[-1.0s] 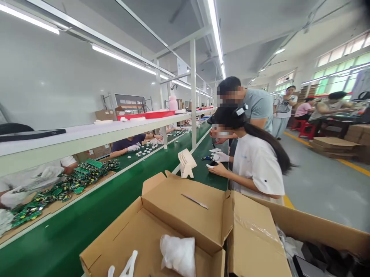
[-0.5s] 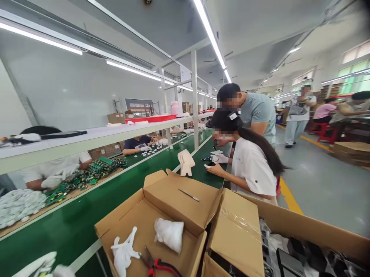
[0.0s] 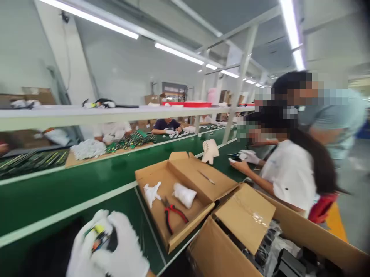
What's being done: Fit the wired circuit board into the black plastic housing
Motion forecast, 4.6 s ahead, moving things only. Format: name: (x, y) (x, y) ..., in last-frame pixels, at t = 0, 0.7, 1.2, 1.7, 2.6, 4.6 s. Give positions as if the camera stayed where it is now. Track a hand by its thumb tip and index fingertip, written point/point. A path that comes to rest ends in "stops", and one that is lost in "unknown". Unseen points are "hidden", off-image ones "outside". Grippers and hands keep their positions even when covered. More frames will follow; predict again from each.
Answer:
black plastic housing: hidden (119, 273) hidden hidden outside outside
wired circuit board with plug cap: (101, 237) outside outside outside (166, 255) hidden
left hand: (110, 227)/(107, 209) outside/(112, 258) outside/(130, 275) outside outside outside/(127, 269)
right hand: (96, 256)/(106, 220) outside/(133, 247) outside (157, 274)/outside (180, 243)/(161, 241) unknown

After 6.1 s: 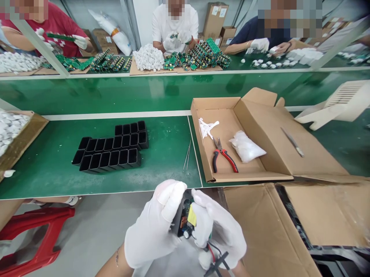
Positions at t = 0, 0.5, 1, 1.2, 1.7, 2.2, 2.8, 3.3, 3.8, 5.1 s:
black plastic housing: (180, 215) (182, 214) (183, 213) (185, 217) (184, 217) (181, 208) (178, 204) (176, 210) (175, 207) (179, 220)
wired circuit board with plug cap: (198, 222) (199, 220) (200, 220) (202, 224) (201, 224) (194, 212) (190, 208) (189, 209) hidden (191, 222)
left hand: (178, 217)/(183, 186) (181, 217)/(189, 185) (187, 219)/(191, 185) (192, 224)/(191, 190) (189, 223)/(190, 191) (181, 211)/(185, 185) (180, 210)/(182, 182) (175, 211)/(182, 185) (177, 210)/(180, 182) (183, 225)/(183, 197)

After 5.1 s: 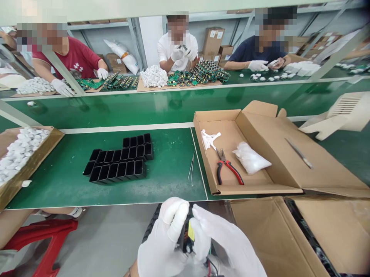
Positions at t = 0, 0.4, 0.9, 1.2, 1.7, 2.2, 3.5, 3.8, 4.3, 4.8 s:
black plastic housing: (184, 233) (186, 239) (187, 239) (186, 244) (187, 243) (188, 245) (177, 225) (178, 229) (169, 201) (172, 192)
wired circuit board with plug cap: (196, 237) (201, 243) (203, 246) (205, 248) (203, 245) (204, 247) (190, 228) (188, 230) hidden hidden
left hand: (189, 240)/(187, 209) (193, 246)/(190, 211) (189, 243)/(194, 208) (190, 254)/(190, 214) (187, 246)/(192, 216) (187, 245)/(192, 215) (177, 222)/(183, 203) (184, 231)/(185, 207) (154, 190)/(166, 180) (159, 179)/(176, 179)
right hand: (200, 257)/(197, 222) (211, 260)/(203, 231) unknown

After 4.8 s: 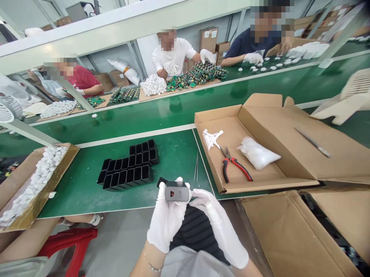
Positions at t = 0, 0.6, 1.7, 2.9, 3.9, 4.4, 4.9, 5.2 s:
black plastic housing: (177, 193) (188, 211) (177, 231) (180, 210) (216, 181) (197, 186) (192, 188) (192, 189)
wired circuit board with plug cap: hidden hidden hidden (198, 204) (244, 136) (240, 128) (254, 129) (255, 131)
left hand: (164, 181)/(179, 180) (189, 210)/(174, 177) (183, 246)/(176, 200) (183, 208)/(180, 192) (219, 188)/(216, 165) (201, 192)/(195, 170) (196, 196)/(190, 173) (195, 197)/(189, 174)
right hand: (205, 200)/(194, 192) (194, 215)/(184, 193) unknown

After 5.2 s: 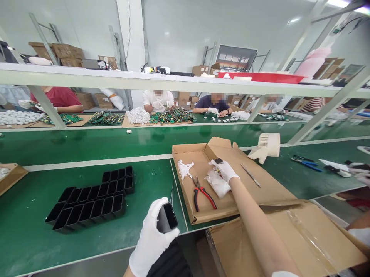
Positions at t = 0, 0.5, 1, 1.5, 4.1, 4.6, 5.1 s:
black plastic housing: (167, 219) (167, 219) (172, 229) (167, 251) (169, 257) (172, 258) (176, 257)
wired circuit board with plug cap: (216, 165) (218, 168) (209, 186) (187, 227) (189, 262) (192, 263) (195, 261)
left hand: (170, 228)/(166, 202) (170, 227)/(166, 202) (161, 226)/(179, 211) outside/(183, 239) outside/(179, 225) outside/(181, 228) outside/(185, 227)

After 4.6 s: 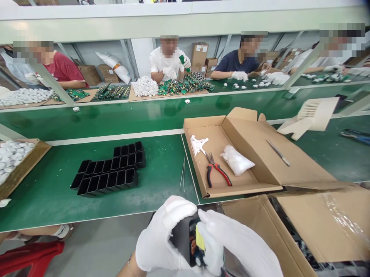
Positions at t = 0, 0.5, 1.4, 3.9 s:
wired circuit board with plug cap: (206, 245) (210, 244) (213, 245) (217, 257)
left hand: outside/(195, 210) outside/(199, 209) outside/(203, 211) outside/(193, 211)
right hand: (207, 263)/(207, 228) (215, 271)/(214, 221) (215, 260)/(218, 230) outside/(232, 229)

